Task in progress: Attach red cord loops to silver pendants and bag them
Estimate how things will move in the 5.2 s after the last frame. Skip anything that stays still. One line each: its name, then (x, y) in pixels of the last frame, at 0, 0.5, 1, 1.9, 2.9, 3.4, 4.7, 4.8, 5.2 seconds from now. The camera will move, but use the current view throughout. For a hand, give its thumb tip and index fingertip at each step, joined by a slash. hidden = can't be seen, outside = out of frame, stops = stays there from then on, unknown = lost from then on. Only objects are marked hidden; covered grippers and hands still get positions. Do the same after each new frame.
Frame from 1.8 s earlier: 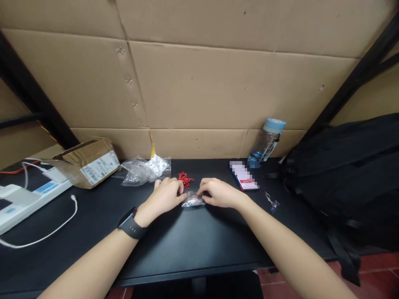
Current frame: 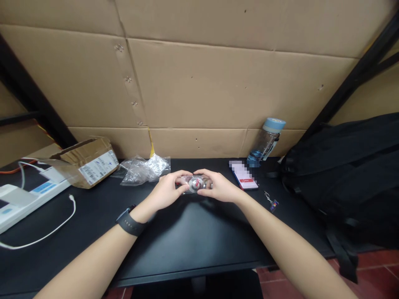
small clear bag of pendants: (194, 184) (200, 171) (216, 168) (217, 160) stops
round silver pendant: hidden (208, 183) (208, 183) (208, 183) (207, 183) (207, 182) (194, 177) (194, 179) (192, 181)
red cord loop: hidden hidden hidden hidden hidden (194, 188) (192, 179) (192, 181) (191, 183)
left hand: (189, 186)/(193, 176) (187, 184)/(188, 173) (188, 187)/(190, 178) (190, 193)/(191, 190) (186, 187)/(185, 189) (193, 189)/(193, 189) (188, 179)/(190, 181) stops
right hand: (200, 194)/(195, 177) (208, 176)/(208, 162) (222, 170)/(222, 162) (211, 165)/(211, 160) (212, 190)/(203, 180) (212, 189)/(204, 180) (193, 191)/(195, 172) stops

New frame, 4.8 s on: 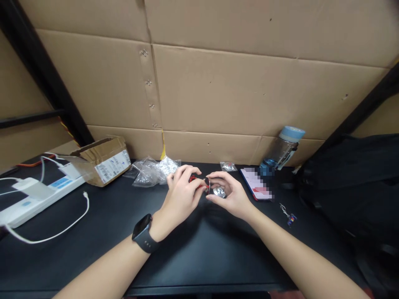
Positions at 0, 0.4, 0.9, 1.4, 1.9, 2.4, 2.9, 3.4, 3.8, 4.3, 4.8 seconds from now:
round silver pendant: (209, 185) (206, 187) (206, 187) (207, 189) (209, 199) (213, 200) (220, 220) stops
red cord loop: (204, 186) (203, 188) (205, 188) (208, 188) (211, 195) (217, 198) (222, 215) stops
left hand: (201, 185)/(204, 186) (200, 186)/(203, 188) (201, 187)/(203, 189) (204, 186)/(204, 189) (198, 192)/(205, 194) (199, 209)/(221, 207) (189, 187)/(196, 186) (197, 187)/(199, 188) (198, 188)/(199, 190) (199, 185)/(200, 187) (201, 185)/(201, 187)
right hand: (208, 198)/(210, 178) (206, 199)/(207, 179) (207, 201)/(208, 179) (210, 190)/(209, 192) (216, 197)/(214, 199) (220, 198)/(221, 199) (223, 212)/(224, 213) (226, 198)/(216, 189) (224, 197)/(213, 185) (227, 197)/(214, 187) (225, 195)/(215, 182)

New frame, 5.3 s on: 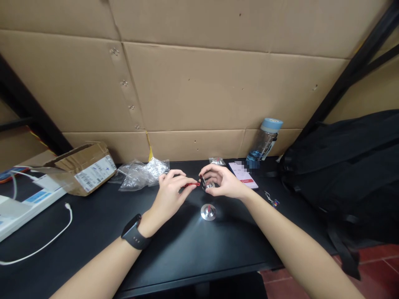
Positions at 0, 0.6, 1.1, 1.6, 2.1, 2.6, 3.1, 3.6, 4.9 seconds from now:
round silver pendant: (203, 183) (198, 184) (195, 184) (195, 184) (195, 183) (195, 184) (198, 187) (200, 193) (192, 198)
left hand: (194, 185)/(196, 184) (193, 184)/(194, 184) (190, 185)/(192, 185) (189, 184)/(191, 184) (189, 184)/(191, 183) (189, 183)/(191, 183) (192, 184)/(192, 184) (189, 193)/(202, 191) (189, 193)/(196, 192)
right hand: (207, 192)/(202, 176) (201, 197)/(199, 177) (198, 197)/(196, 177) (196, 197)/(194, 177) (196, 196)/(194, 176) (197, 195)/(195, 177) (200, 186)/(198, 188) (205, 185)/(204, 188) (211, 212)/(208, 210)

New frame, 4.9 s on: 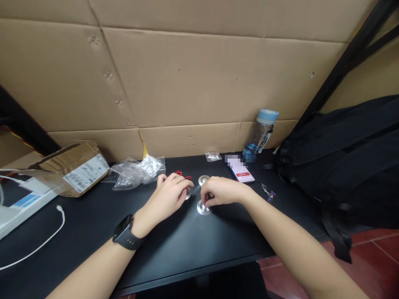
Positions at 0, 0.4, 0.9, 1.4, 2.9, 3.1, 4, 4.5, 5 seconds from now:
round silver pendant: (204, 208) (204, 208) (203, 209) (201, 187) (195, 194) (196, 192) (197, 189) stops
round silver pendant: (188, 194) (190, 198) (190, 198) (190, 190) (194, 194) (195, 193) (197, 189) stops
red cord loop: (206, 203) (205, 198) (204, 191) (204, 185) (199, 194) (199, 192) (202, 189) (200, 191) hidden
left hand: (184, 189)/(192, 187) (188, 194)/(189, 199) (186, 192)/(188, 195) (185, 186)/(187, 188) (191, 193)/(190, 195) (191, 193)/(191, 194) (194, 194)/(193, 195) (153, 174)/(164, 172) (140, 175)/(151, 172)
right hand: (208, 207)/(205, 205) (207, 206)/(204, 206) (208, 205)/(204, 208) (207, 187)/(204, 188) (197, 202)/(200, 196) (196, 200)/(201, 192) (198, 206)/(192, 187) (196, 204)/(193, 185) (197, 205)/(194, 184)

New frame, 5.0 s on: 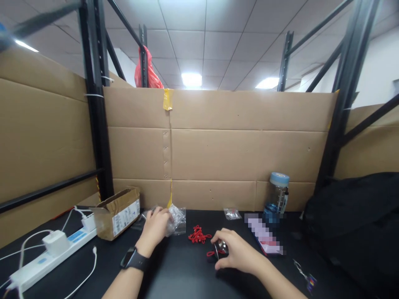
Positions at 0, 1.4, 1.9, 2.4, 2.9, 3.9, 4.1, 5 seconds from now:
round silver pendant: (218, 251) (225, 230) (224, 230) (228, 254) (225, 260) (213, 261) (213, 260) (207, 252)
round silver pendant: (216, 251) (224, 230) (224, 230) (227, 254) (225, 260) (213, 262) (212, 261) hidden
red cord loop: hidden (230, 231) (231, 229) (234, 253) hidden hidden hidden hidden
red cord loop: (211, 254) (220, 232) (221, 232) hidden hidden hidden hidden hidden
small clear plastic bag: (168, 224) (212, 245) (214, 258) (212, 249) (211, 253) (206, 249) (206, 249) (205, 258)
left hand: (164, 225)/(173, 223) (214, 256)/(211, 252) (213, 277)/(221, 276) (213, 279)/(222, 264) (205, 292)/(222, 280) (201, 294)/(220, 279) (201, 295)/(220, 280) (194, 297)/(218, 285)
right hand: (217, 276)/(214, 245) (224, 241)/(221, 224) (224, 242)/(221, 225) (230, 272)/(228, 257) (229, 281)/(230, 265) (221, 269)/(221, 258) (220, 271)/(220, 259) (213, 254)/(217, 251)

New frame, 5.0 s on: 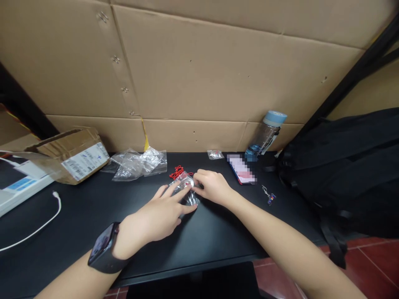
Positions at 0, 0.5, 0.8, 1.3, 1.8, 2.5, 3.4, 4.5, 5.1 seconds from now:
round silver pendant: (189, 186) (185, 186) (184, 185) (190, 187) (193, 183) (190, 179) (193, 192) (194, 169) (207, 162)
small clear plastic bag: (186, 191) (185, 190) (188, 197) (193, 196) (194, 180) (193, 175) (193, 192) (192, 170) (205, 163)
left hand: (175, 217)/(198, 208) (174, 212)/(188, 215) (174, 200)/(180, 195) (186, 212)/(186, 200) (186, 185)/(185, 187) (184, 177)/(183, 164) (185, 192)/(192, 189) (190, 177)/(187, 184) (186, 182)/(188, 184)
right hand: (195, 187)/(198, 185) (192, 197)/(192, 192) (204, 190)/(195, 191) (199, 191)/(198, 192) (203, 181)/(203, 182) (205, 175)/(201, 163) (198, 199)/(192, 190) (202, 174)/(201, 164) (211, 164)/(211, 157)

